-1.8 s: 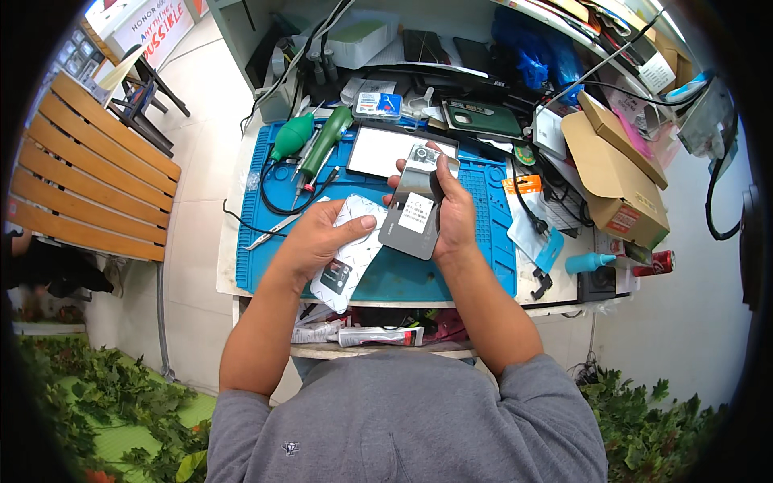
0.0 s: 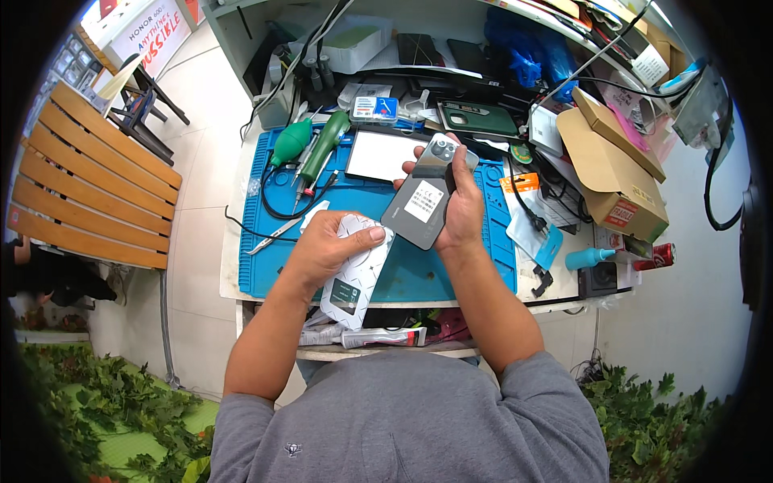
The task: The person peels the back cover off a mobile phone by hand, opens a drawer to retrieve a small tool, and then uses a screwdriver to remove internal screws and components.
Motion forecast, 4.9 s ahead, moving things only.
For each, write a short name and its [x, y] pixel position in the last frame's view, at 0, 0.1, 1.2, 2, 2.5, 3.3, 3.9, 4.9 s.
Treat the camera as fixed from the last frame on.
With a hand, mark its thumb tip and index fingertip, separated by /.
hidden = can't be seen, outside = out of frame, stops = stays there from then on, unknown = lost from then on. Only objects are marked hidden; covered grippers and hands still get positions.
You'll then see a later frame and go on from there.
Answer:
white patterned plastic card: [356, 272] [356, 271] [386, 263] [376, 263] [372, 266] [373, 258] [367, 264] [372, 253]
left hand: [381, 235]/[380, 239] [381, 234]/[380, 238] [377, 218]/[375, 222] [374, 215]/[373, 219] [374, 217]/[372, 225] [374, 221]/[370, 226] [375, 223]/[367, 224] [381, 218]/[367, 228]
right hand: [466, 149]/[441, 135] [469, 149]/[444, 135] [478, 163]/[458, 141] [482, 164]/[458, 141] [480, 162]/[447, 139] [486, 162]/[442, 139] [498, 168]/[429, 144] [520, 174]/[447, 137]

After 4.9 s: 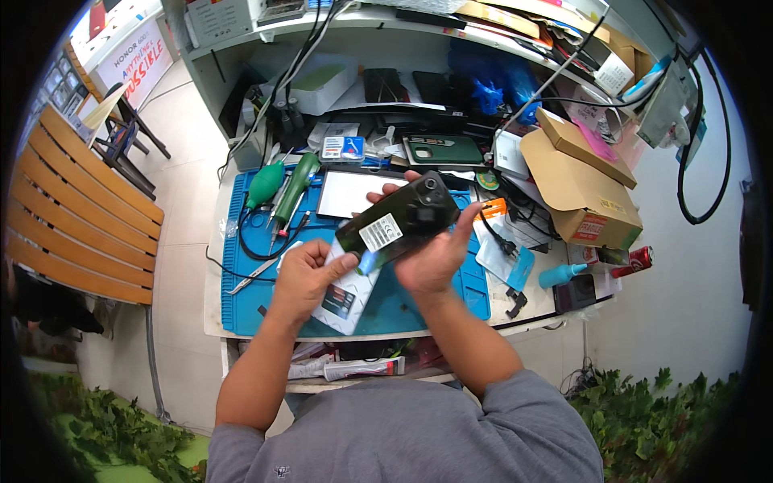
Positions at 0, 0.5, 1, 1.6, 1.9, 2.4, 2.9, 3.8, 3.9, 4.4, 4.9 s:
black smartphone body: [397, 221] [389, 227] [349, 217] [360, 220] [365, 208] [373, 226] [372, 228] [373, 227] [373, 226] [379, 223] [385, 222]
glossy black phone back cover with white label: [397, 221] [389, 227] [349, 217] [360, 220] [365, 208] [373, 226] [372, 228] [373, 227] [373, 226] [379, 223] [385, 222]
white patterned plastic card: [347, 289] [343, 264] [309, 244] [318, 242] [329, 247] [327, 257] [331, 272] [329, 286] [328, 286] [328, 276] [328, 270]
left hand: [353, 256]/[341, 265] [338, 236]/[333, 243] [317, 224]/[289, 209] [336, 228]/[309, 208] [346, 235]/[317, 209] [350, 258]/[325, 216] [351, 262]/[347, 255] [353, 273]/[349, 265] [353, 272]/[349, 265] [348, 260]/[346, 245] [344, 250]/[342, 242]
right hand: [483, 204]/[412, 174] [468, 212]/[421, 191] [408, 205]/[384, 203] [397, 203]/[369, 203] [394, 202]/[364, 203] [387, 202]/[354, 207] [400, 191]/[351, 197] [403, 192]/[353, 201] [403, 192]/[353, 201] [414, 195]/[365, 198] [424, 202]/[369, 198]

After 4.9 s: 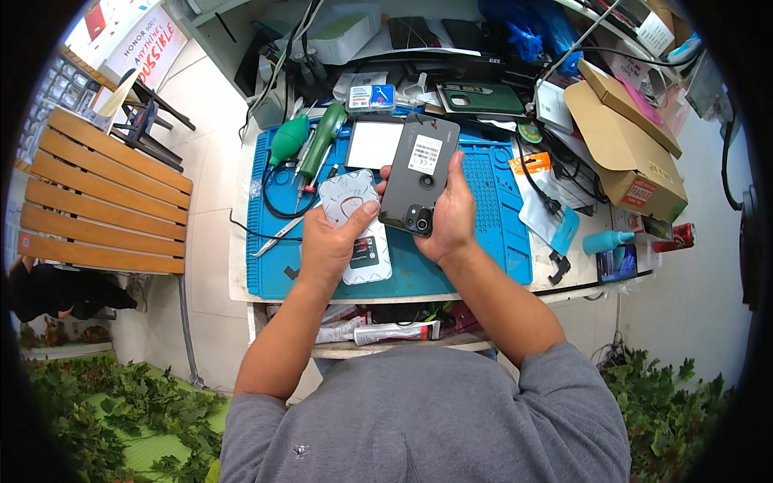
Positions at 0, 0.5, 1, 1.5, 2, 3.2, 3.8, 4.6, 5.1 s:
black smartphone body: [419, 174] [427, 174] [416, 172] [435, 160] [430, 162] [426, 165] [427, 163] [430, 165] [443, 173]
glossy black phone back cover with white label: [419, 174] [427, 174] [416, 172] [435, 160] [430, 162] [426, 165] [427, 163] [430, 165] [443, 173]
white patterned plastic card: [358, 227] [362, 223] [364, 223] [382, 219] [379, 246] [391, 253] [385, 269] [387, 273] [384, 279]
left hand: [375, 205]/[373, 197] [372, 195]/[368, 190] [374, 192]/[371, 179] [386, 214]/[385, 216] [384, 217]/[387, 215] [398, 226]/[397, 225] [400, 230]/[399, 237] [404, 236]/[405, 240] [406, 241]/[402, 246]
right hand: [461, 152]/[400, 148] [475, 160]/[412, 151] [462, 152]/[402, 146] [484, 142]/[422, 130] [475, 140]/[414, 130] [476, 149]/[412, 133] [476, 149]/[412, 134] [479, 154]/[412, 138] [508, 149]/[423, 135]

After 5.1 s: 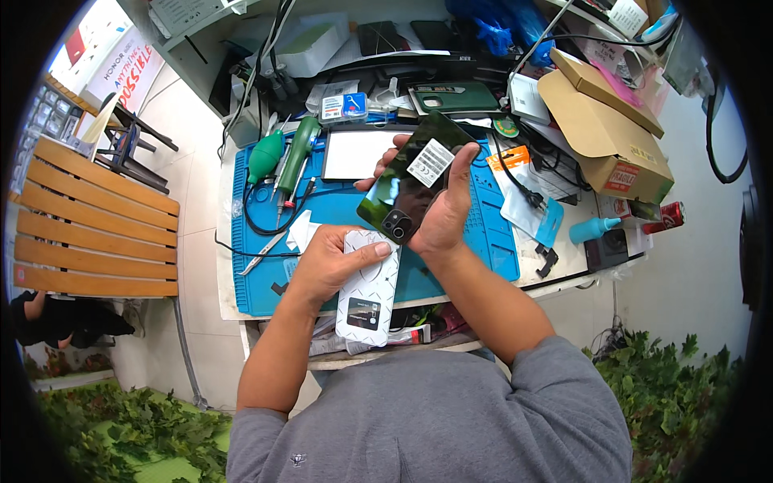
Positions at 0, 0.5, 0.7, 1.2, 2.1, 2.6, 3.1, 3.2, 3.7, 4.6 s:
black smartphone body: [418, 178] [428, 180] [431, 177] [431, 183] [417, 205] [406, 196] [391, 203] [390, 205] [397, 204] [432, 227]
glossy black phone back cover with white label: [418, 178] [428, 180] [431, 177] [431, 182] [397, 169] [326, 140] [309, 138] [310, 138] [292, 140] [380, 154]
white patterned plastic card: [368, 287] [378, 291] [381, 286] [382, 284] [366, 267] [331, 247] [319, 241] [319, 241] [303, 233] [309, 238]
left hand: [387, 248]/[385, 253] [394, 246]/[392, 253] [391, 242]/[390, 248] [388, 236]/[389, 237] [336, 205]/[345, 197] [291, 191]/[301, 185] [270, 194]/[282, 188] [269, 194]/[280, 189] [256, 190]/[262, 186] [327, 204]/[295, 161]
right hand: [482, 147]/[395, 140] [496, 165]/[420, 141] [497, 163]/[426, 137] [475, 175]/[421, 145] [460, 204]/[418, 152] [480, 169]/[383, 149] [427, 155]/[385, 155] [421, 158]/[383, 159] [414, 156]/[390, 157] [431, 183]/[413, 171]

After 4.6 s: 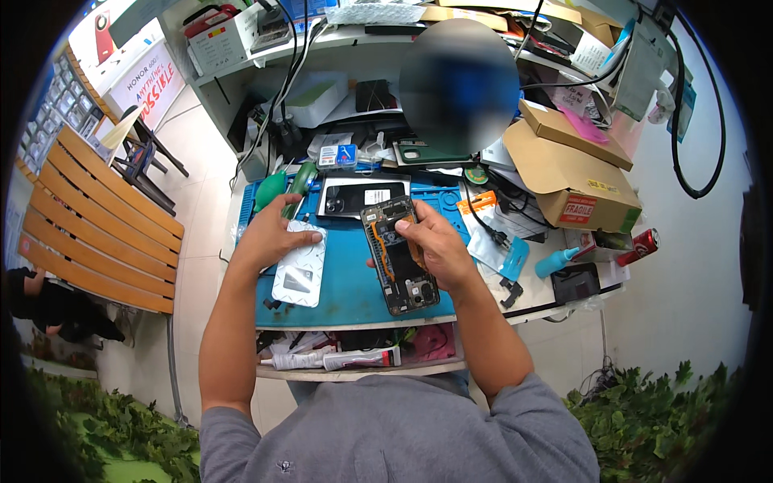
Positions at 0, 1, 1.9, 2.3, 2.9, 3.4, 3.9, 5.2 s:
black smartphone body: [400, 257] [370, 260] [361, 266] [352, 262] [355, 265] [357, 269] [362, 271] [361, 280]
white patterned plastic card: [300, 263] [306, 294] stops
left hand: [317, 236]/[294, 198] [336, 232]/[338, 228] [329, 234]/[333, 234] [324, 238]/[326, 235] [326, 239]/[329, 236] [330, 239]/[332, 239] stops
right hand: [399, 220]/[387, 210] [371, 225]/[359, 217] [367, 224]/[359, 213] [362, 226]/[362, 215] [362, 229]/[362, 218] [365, 230]/[365, 223] [372, 217]/[377, 214] [453, 231]/[448, 216]

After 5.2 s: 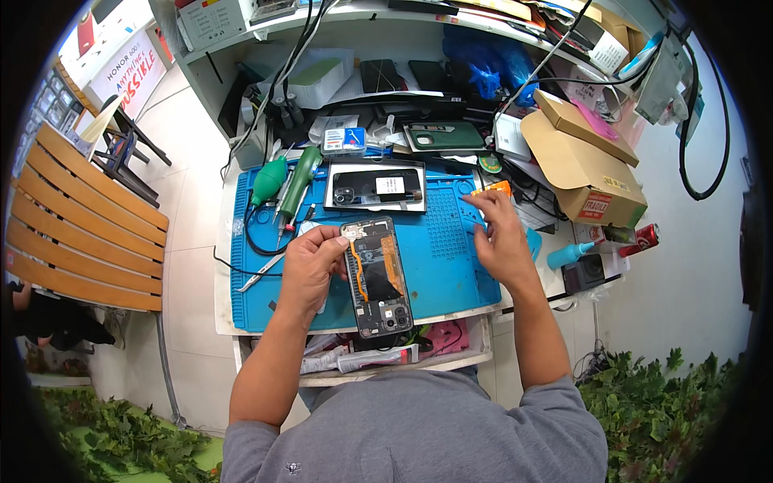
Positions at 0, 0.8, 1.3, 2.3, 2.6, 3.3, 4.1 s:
black smartphone body: [377, 277] [385, 279] [365, 243] [401, 245] [394, 245] [388, 254] [395, 251]
left hand: [342, 237]/[347, 236] [358, 242]/[361, 242] [321, 220]/[328, 218] [376, 269]/[380, 256] [378, 270]/[379, 253] [380, 268]/[378, 258] [391, 284]/[388, 257]
right hand: [472, 223]/[466, 208] [394, 224]/[390, 236] [414, 229]/[389, 253] [436, 214]/[423, 216] [419, 236]/[407, 232] [406, 252]/[400, 239] [412, 244]/[404, 229]

